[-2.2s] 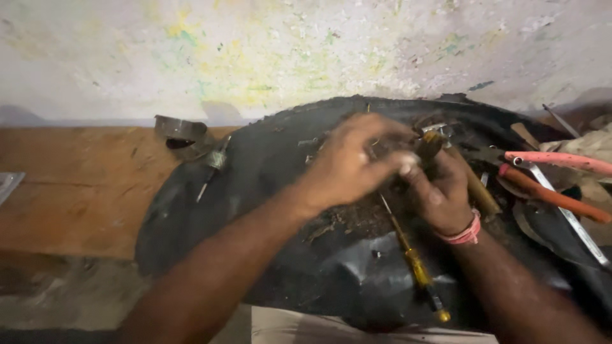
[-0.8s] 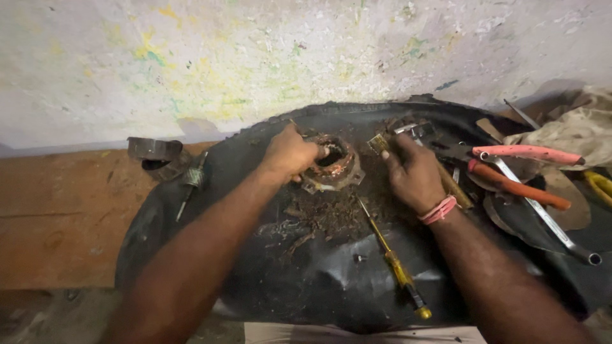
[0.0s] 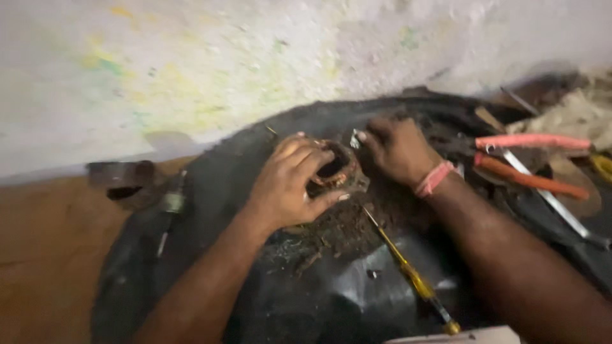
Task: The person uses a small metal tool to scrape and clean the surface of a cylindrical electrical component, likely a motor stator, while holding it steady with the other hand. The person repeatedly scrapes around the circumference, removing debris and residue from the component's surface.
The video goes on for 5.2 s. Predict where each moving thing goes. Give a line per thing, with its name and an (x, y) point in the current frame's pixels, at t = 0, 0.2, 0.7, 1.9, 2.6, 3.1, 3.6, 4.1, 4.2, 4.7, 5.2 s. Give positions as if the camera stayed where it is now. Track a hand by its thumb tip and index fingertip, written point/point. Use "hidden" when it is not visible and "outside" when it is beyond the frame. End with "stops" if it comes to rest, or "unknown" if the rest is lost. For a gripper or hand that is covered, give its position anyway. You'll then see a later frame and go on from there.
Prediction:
motor stator with copper windings: (332, 170) (333, 174) (317, 174) (319, 167) stops
small flat metal scraper blade: (358, 140) (361, 140) (335, 144) (342, 146) (346, 156) (345, 162) (345, 167) (352, 161) (355, 162) (383, 160) (340, 132)
left hand: (344, 201)/(328, 157) (355, 211)/(338, 168) (335, 194)/(324, 177) (336, 177)/(321, 174) (334, 175)/(320, 172) (334, 175)/(318, 172) (333, 175)/(319, 172) (332, 178)/(319, 172) stops
right hand: (361, 136)/(368, 132) (362, 135)/(376, 136) (338, 141)/(343, 138) (346, 147)/(354, 142) (351, 157)/(360, 158) (351, 165)/(361, 163) (350, 168)/(349, 156) (351, 173)/(357, 162) (353, 176)/(362, 165) (376, 175)/(382, 153) (352, 132)/(357, 131)

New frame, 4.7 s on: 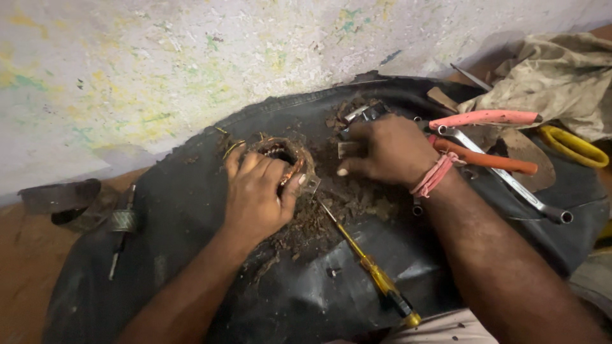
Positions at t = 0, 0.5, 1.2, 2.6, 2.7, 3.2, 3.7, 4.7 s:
small flat metal scraper blade: (349, 150) (305, 126) (301, 137) (310, 145) (312, 146) (306, 143) (315, 157) (316, 157)
right hand: (344, 166)/(348, 143) (317, 125)/(322, 122) (301, 141)/(313, 134) (317, 150)/(323, 144) (320, 149)/(325, 142) (309, 146)/(317, 141) (322, 162)/(332, 153) (322, 162)/(333, 156)

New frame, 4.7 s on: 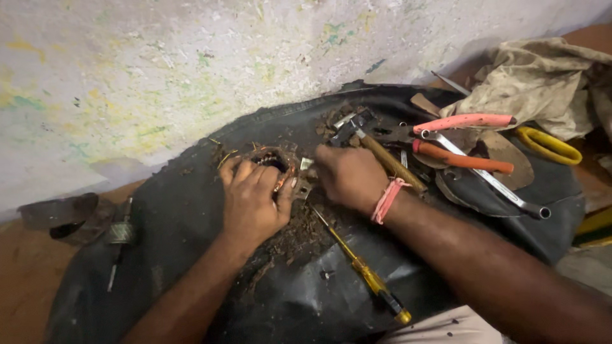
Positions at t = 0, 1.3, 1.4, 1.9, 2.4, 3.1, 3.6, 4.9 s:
small flat metal scraper blade: (308, 164) (292, 151) (295, 155) (292, 147) (293, 146) (301, 154) (296, 153) (326, 144)
right hand: (315, 169)/(324, 163) (302, 160)/(304, 150) (307, 164)/(308, 155) (302, 155)/(303, 144) (299, 153)/(305, 145) (310, 166)/(313, 155) (308, 166)/(304, 149) (332, 159)/(335, 148)

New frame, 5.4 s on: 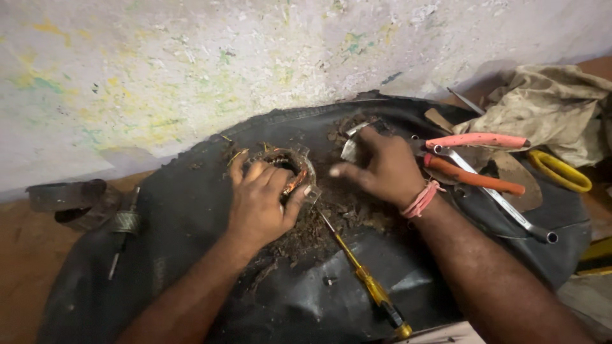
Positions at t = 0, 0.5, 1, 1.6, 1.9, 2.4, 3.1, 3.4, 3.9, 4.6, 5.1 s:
small flat metal scraper blade: (351, 151) (349, 144) (300, 139) (310, 144) (304, 141) (321, 156) (307, 141) (296, 146) (311, 160) (316, 167) (312, 162)
left hand: (304, 188)/(291, 179) (304, 187)/(293, 179) (297, 195)/(289, 183) (302, 189)/(292, 179) (302, 189)/(293, 180) (305, 189)/(299, 180) (298, 191)/(288, 184) (290, 191)/(280, 185) (290, 186)/(280, 181) stops
right hand: (335, 172)/(352, 140) (348, 155)/(352, 149) (313, 138)/(310, 133) (316, 147)/(316, 142) (315, 148)/(312, 141) (327, 162)/(326, 158) (321, 151)/(307, 136) (317, 166)/(298, 137) (320, 173)/(300, 149) (324, 180)/(314, 153) (321, 172)/(312, 156)

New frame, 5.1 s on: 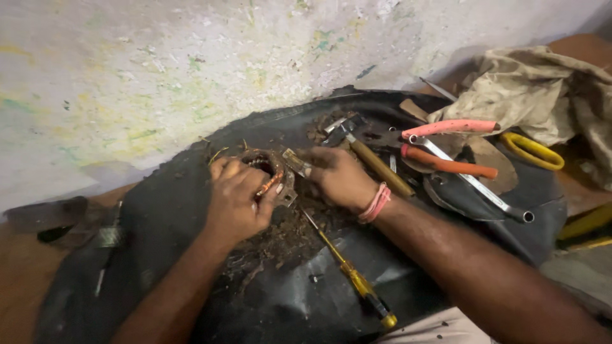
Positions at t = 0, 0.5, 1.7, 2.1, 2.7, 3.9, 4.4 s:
small flat metal scraper blade: (296, 162) (288, 158) (283, 152) (300, 172) (294, 167) (295, 161) (294, 157)
right hand: (306, 171)/(296, 156) (298, 166)/(288, 147) (295, 159)/(282, 142) (314, 183)/(302, 165) (307, 179)/(296, 161) (308, 174)/(293, 152) (302, 170)/(289, 149)

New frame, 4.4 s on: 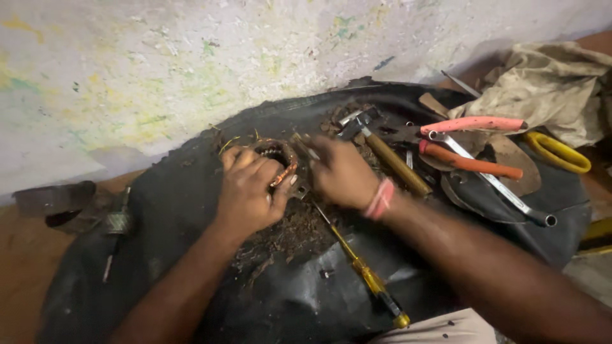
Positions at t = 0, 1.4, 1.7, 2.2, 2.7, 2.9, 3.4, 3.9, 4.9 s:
small flat metal scraper blade: (304, 148) (295, 135) (306, 152) (304, 151) (303, 149) (290, 134) (289, 134) (293, 135) (306, 167)
left hand: (290, 180)/(279, 173) (290, 179)/(278, 173) (290, 179)/(279, 172) (288, 179)/(278, 172) (289, 178)/(278, 172) (288, 177)/(278, 171) (286, 175)/(276, 169) (289, 176)/(279, 170) (281, 167)/(271, 162)
right hand: (312, 161)/(299, 139) (308, 154)/(294, 125) (317, 180)/(306, 144) (314, 171)/(303, 141) (316, 170)/(304, 142) (305, 150)/(290, 125) (307, 147)/(289, 126) (310, 155)/(294, 131) (324, 188)/(305, 164)

